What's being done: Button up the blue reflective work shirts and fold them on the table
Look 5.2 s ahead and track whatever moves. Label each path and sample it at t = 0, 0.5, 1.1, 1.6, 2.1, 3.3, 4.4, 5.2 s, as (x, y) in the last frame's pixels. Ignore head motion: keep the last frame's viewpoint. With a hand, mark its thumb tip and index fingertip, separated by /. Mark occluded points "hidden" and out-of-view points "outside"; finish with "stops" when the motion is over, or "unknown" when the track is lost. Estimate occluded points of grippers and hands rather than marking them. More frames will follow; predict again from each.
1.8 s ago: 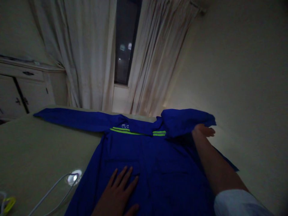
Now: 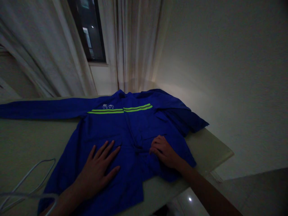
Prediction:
left hand: (117, 166)/(120, 147) (122, 154)/(124, 148) (134, 152)/(135, 148) (133, 154)/(133, 150) (133, 144)/(132, 148) (133, 141)/(132, 144) (133, 143)/(128, 149) (133, 142)/(131, 148)
right hand: (148, 151)/(150, 155) (133, 152)/(131, 147) (137, 150)/(136, 146) (138, 152)/(138, 149) (136, 148)/(135, 149) (134, 145)/(135, 145) stops

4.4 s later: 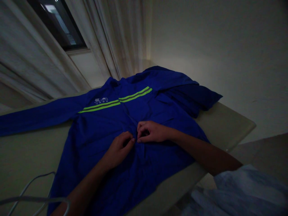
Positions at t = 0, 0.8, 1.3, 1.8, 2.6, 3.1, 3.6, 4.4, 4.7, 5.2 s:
right hand: (138, 143)/(139, 142) (138, 141)/(139, 141) (137, 143)/(138, 141) (137, 139)/(139, 139) (137, 142)/(140, 141) (137, 143)/(140, 143) (137, 144)/(140, 143) (137, 141)/(140, 140) (136, 142)/(141, 139) (136, 128)/(133, 125)

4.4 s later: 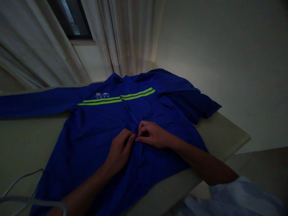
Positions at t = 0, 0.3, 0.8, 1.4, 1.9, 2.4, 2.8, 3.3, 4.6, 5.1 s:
left hand: (135, 135)/(135, 142) (135, 135)/(135, 141) (132, 140)/(139, 136) (128, 117)/(128, 119) (129, 118)/(127, 117) (127, 118)/(127, 117) (128, 117)/(128, 117) (126, 115)/(126, 112) (123, 103)/(124, 103) (123, 102)/(124, 102)
right hand: (136, 141)/(139, 140) (135, 142)/(140, 139) (136, 127)/(133, 124) (131, 126)/(130, 122) (130, 121)/(130, 120) (130, 119)/(131, 121) (129, 121)/(132, 119) (129, 109)/(127, 106) (125, 105)/(125, 106) (126, 105)/(126, 106)

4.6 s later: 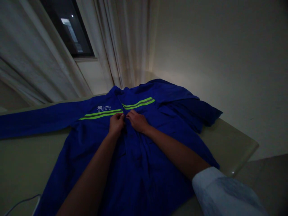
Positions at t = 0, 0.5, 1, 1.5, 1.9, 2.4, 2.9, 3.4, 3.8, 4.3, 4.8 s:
blue work shirt with green reflective stripes: (131, 130) (131, 131) (132, 130) (134, 139) (136, 145) (139, 147) (135, 140) (133, 134) stops
left hand: (124, 114)/(125, 115) (124, 114)/(125, 114) (126, 115)/(126, 110) (134, 147)/(134, 135) outside/(141, 186) (149, 215)/(143, 181) (137, 161)/(140, 159) (138, 159)/(142, 160) (139, 162)/(143, 156) (138, 160)/(141, 160) (139, 161)/(143, 158)
right hand: (127, 117)/(126, 118) (127, 117)/(127, 118) (133, 113)/(132, 108) (146, 168)/(144, 145) (156, 196)/(148, 174) (170, 172)/(159, 157) (150, 160)/(149, 155) (149, 156)/(145, 156) (147, 160)/(145, 162) (145, 161)/(143, 161) (143, 161)/(144, 160)

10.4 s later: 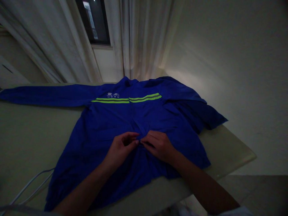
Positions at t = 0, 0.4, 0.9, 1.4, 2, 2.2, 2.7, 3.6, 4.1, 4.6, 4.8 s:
left hand: (139, 141)/(139, 136) (140, 140)/(136, 136) (139, 142)/(140, 141) (139, 144)/(138, 146) (136, 143)/(132, 138) (132, 127)/(132, 128) (134, 125)/(136, 125) (133, 126)/(136, 127) (135, 128)/(136, 128) (135, 126)/(136, 126) (136, 125)/(136, 126)
right hand: (142, 142)/(142, 143) (143, 143)/(142, 145) (142, 141)/(143, 141) (143, 141)/(142, 143) (134, 130)/(136, 125) (143, 126)/(140, 121) (140, 126)/(137, 123) stops

